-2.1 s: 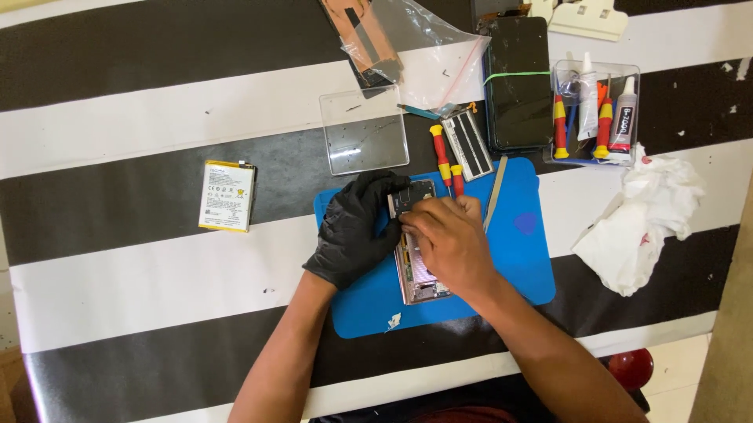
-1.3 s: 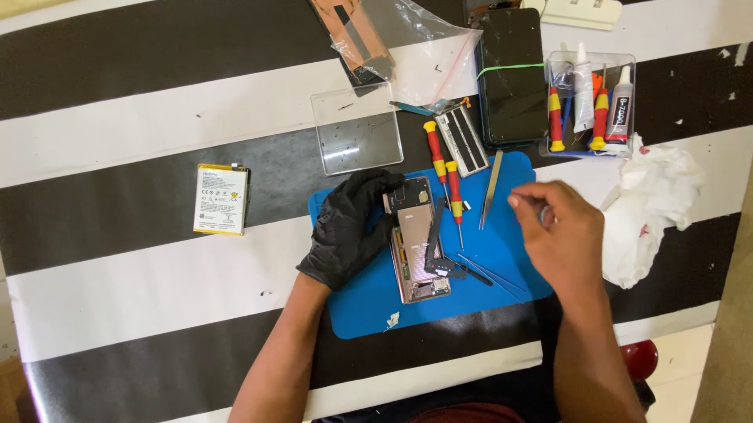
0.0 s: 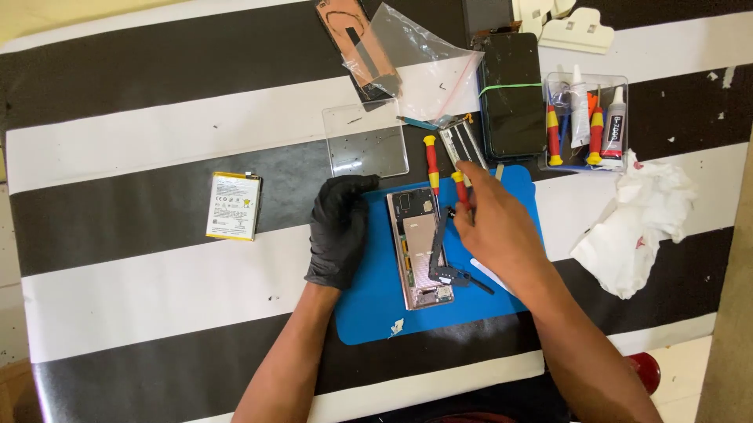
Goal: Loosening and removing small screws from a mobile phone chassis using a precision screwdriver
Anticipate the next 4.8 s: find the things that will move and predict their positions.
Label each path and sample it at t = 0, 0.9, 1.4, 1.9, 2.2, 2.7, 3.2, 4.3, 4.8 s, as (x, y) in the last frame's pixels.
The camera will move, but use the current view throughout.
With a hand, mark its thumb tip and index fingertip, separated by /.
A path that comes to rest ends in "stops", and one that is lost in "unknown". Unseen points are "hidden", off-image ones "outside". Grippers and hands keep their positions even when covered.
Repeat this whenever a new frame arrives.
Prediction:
red and yellow precision screwdriver: (462, 195) (428, 150) (425, 155) (456, 256) (457, 271) (460, 295) (483, 295) (446, 311) (449, 316)
black plastic phone inner frame cover: (440, 263) (440, 263) (440, 263) (440, 263) (436, 261) (440, 264) (448, 268) (417, 292) (417, 291)
left hand: (355, 199)/(370, 183) (349, 197)/(359, 172) (354, 200)/(360, 173) (370, 204)/(370, 181) (367, 205)/(371, 182) (366, 206)/(375, 183) stops
right hand: (461, 204)/(461, 163) (440, 166)/(451, 123) (439, 174)/(452, 125) (444, 286)/(445, 246) (446, 289)/(437, 260) (450, 293)/(440, 264) (460, 298)/(448, 268) (439, 310)/(421, 292) (449, 310)/(422, 298)

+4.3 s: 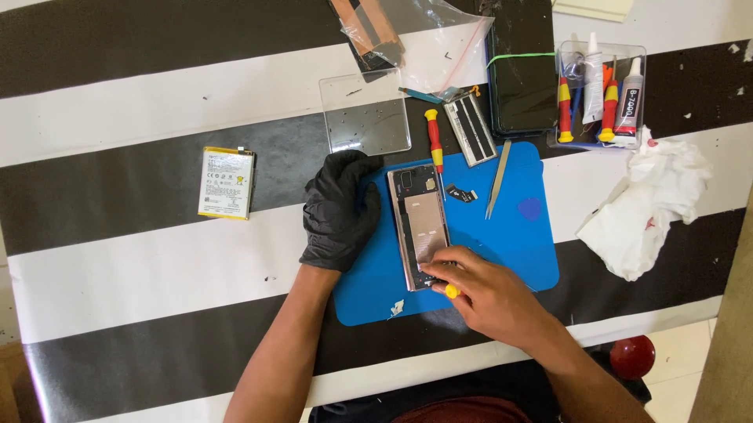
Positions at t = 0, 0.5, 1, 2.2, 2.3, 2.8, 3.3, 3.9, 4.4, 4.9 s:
red and yellow precision screwdriver: (452, 291) (453, 296) (449, 296) (430, 217) (429, 219) (428, 224) (422, 210) (423, 212) (428, 213) (482, 181)
left hand: (369, 183)/(375, 160) (371, 186)/(377, 160) (406, 221)/(362, 169) (399, 206)/(363, 161) (399, 206)/(363, 161) (414, 231)/(361, 173) (415, 216)/(358, 170) (400, 220)/(367, 171) (398, 214)/(362, 168) (404, 213)/(404, 183)
right hand: (442, 291)/(423, 273) (452, 291)/(424, 278) (445, 296)/(426, 276) (430, 214)/(406, 201) (428, 212)/(407, 203) (431, 220)/(409, 208) (418, 206)/(406, 209) (425, 211)/(408, 213) (426, 212)/(413, 215) (464, 187)/(444, 166)

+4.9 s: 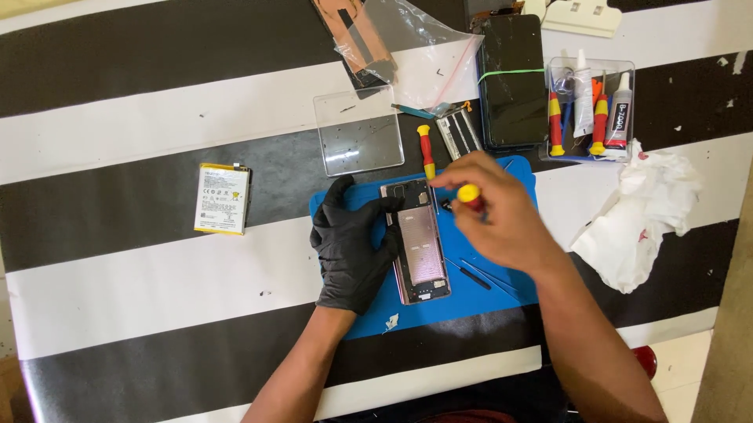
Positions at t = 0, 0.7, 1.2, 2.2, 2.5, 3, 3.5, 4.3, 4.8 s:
red and yellow precision screwdriver: (472, 199) (471, 163) (386, 114) (395, 110) (429, 116) (440, 178) stops
left hand: (397, 229)/(398, 199) (392, 230)/(393, 195) (391, 233)/(393, 195) (393, 230)/(391, 196) (400, 232)/(388, 197) (412, 222)/(372, 176) (420, 222)/(358, 168) unknown
right hand: (455, 204)/(435, 185) (444, 179)/(440, 160) (367, 120)/(378, 95) (379, 110)/(394, 91) (418, 114)/(432, 93) (440, 166)/(451, 153) stops

